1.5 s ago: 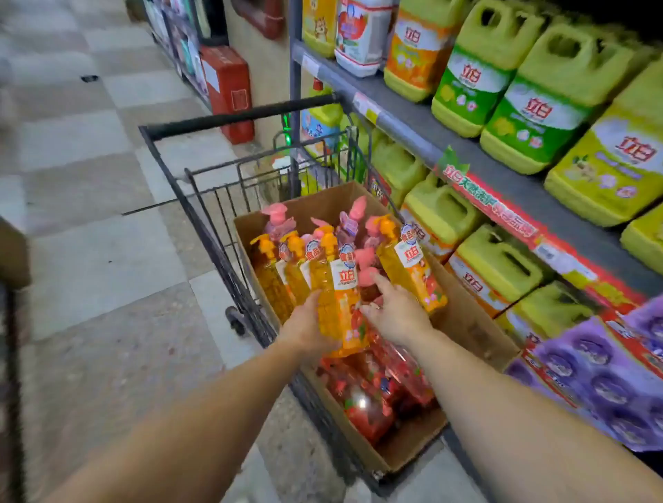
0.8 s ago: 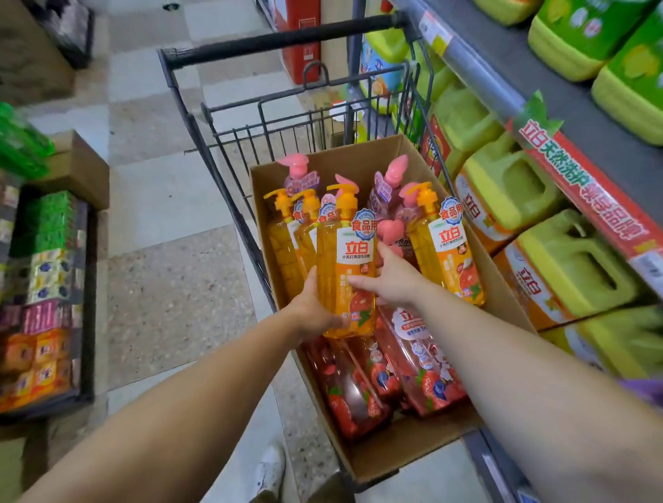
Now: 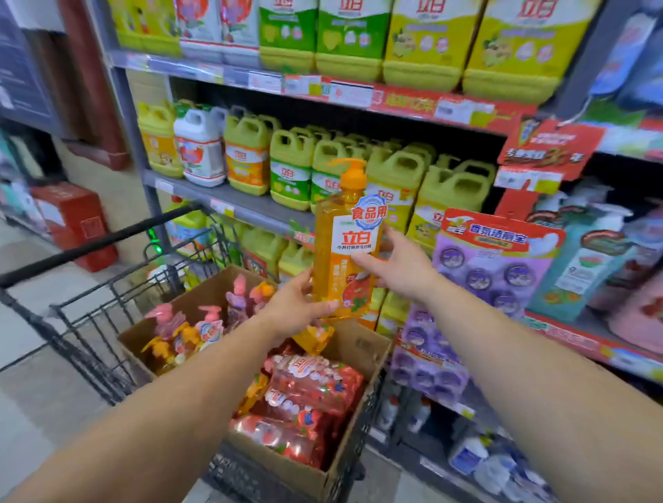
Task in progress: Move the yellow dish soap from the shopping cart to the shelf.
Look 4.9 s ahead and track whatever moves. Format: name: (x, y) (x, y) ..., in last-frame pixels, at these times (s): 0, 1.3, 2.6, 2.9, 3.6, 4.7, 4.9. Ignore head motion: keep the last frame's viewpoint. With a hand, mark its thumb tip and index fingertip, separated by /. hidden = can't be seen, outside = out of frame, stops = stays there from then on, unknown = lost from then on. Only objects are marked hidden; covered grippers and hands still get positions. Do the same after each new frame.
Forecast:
yellow dish soap pump bottle: (347, 249) hidden outside outside outside outside outside
left hand: (338, 307)/(329, 270) outside outside outside outside outside outside

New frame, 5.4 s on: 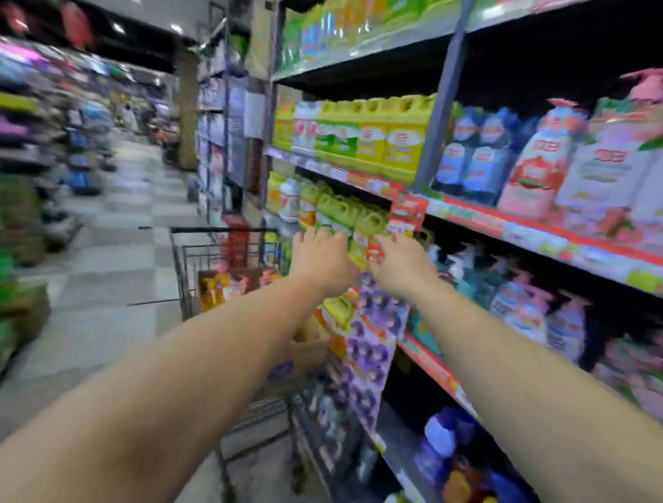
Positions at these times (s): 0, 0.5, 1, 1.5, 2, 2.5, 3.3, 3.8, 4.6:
yellow dish soap pump bottle: hidden (286, 305) (286, 305) (286, 306) (287, 309) (280, 297) (415, 290) outside hidden
left hand: (359, 266)/(341, 242) (262, 260)/(250, 246) (246, 309)/(231, 299) (279, 310)/(268, 306) (294, 309)/(278, 313) (277, 299)/(272, 297) (363, 302)/(374, 289) outside unknown
right hand: (362, 261)/(375, 241) (275, 261)/(281, 244) (274, 295)/(281, 282) (284, 301)/(295, 293) (282, 302)/(294, 300) (279, 285)/(286, 281) (371, 271)/(398, 265) outside unknown

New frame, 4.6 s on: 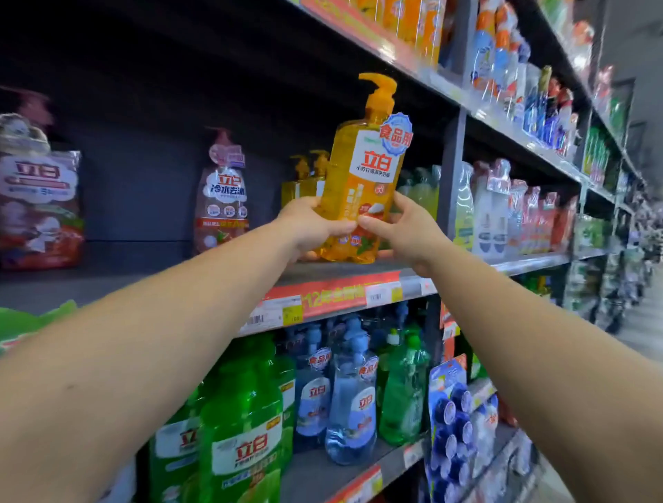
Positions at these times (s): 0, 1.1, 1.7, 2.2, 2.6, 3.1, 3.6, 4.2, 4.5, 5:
yellow dish soap pump bottle: (359, 187) (355, 215) (343, 215) stops
left hand: (360, 222)/(342, 207) (347, 256)/(323, 255) (336, 245)/(304, 241) (65, 295)/outside unknown
right hand: (355, 219)/(362, 201) (350, 241)/(348, 228) (354, 224)/(363, 204) (77, 270)/(66, 207) unknown

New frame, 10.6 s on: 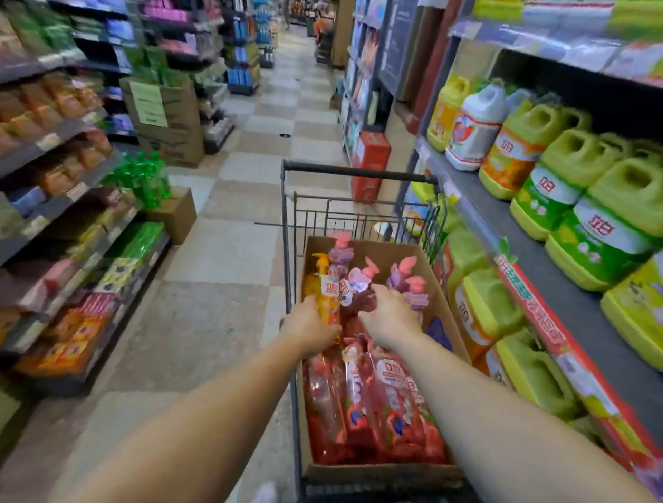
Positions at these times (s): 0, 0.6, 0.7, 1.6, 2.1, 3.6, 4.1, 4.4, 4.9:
yellow dish soap pump bottle: (321, 292) (322, 291) (322, 293) (328, 290) (341, 289) hidden hidden hidden hidden
left hand: (346, 328)/(322, 305) (345, 326)/(302, 314) (344, 327)/(302, 319) (345, 324)/(320, 323) (356, 324)/(333, 323) unknown
right hand: (361, 309)/(374, 288) (330, 299)/(341, 281) (323, 299)/(336, 285) (320, 293)/(344, 284) (329, 284)/(341, 287) unknown

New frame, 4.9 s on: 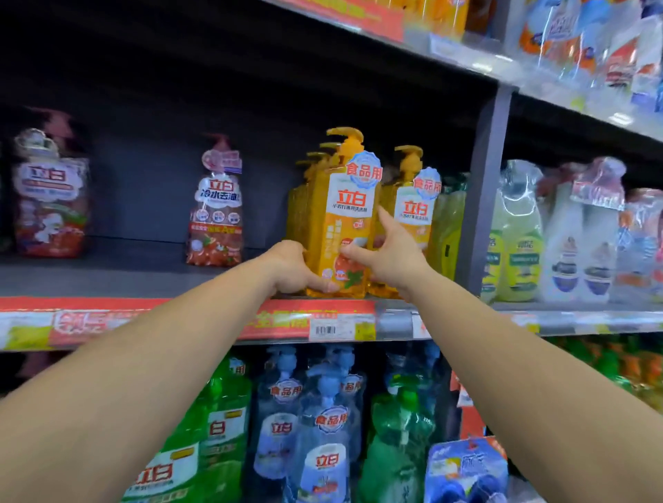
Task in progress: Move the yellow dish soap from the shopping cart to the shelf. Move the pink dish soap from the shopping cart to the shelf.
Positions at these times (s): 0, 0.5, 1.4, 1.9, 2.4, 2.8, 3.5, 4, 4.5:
yellow dish soap pump bottle: (408, 220) (407, 231) (416, 231) (434, 236) hidden hidden hidden hidden hidden
yellow dish soap pump bottle: (344, 223) (363, 225) (371, 226) (365, 223) hidden hidden hidden hidden hidden
left hand: (342, 287)/(318, 272) (353, 292)/(318, 273) (354, 288)/(322, 269) (256, 290)/(221, 262) unknown
right hand: (340, 244)/(364, 202) (384, 257)/(419, 244) (394, 269)/(405, 253) (280, 268)/(299, 220) unknown

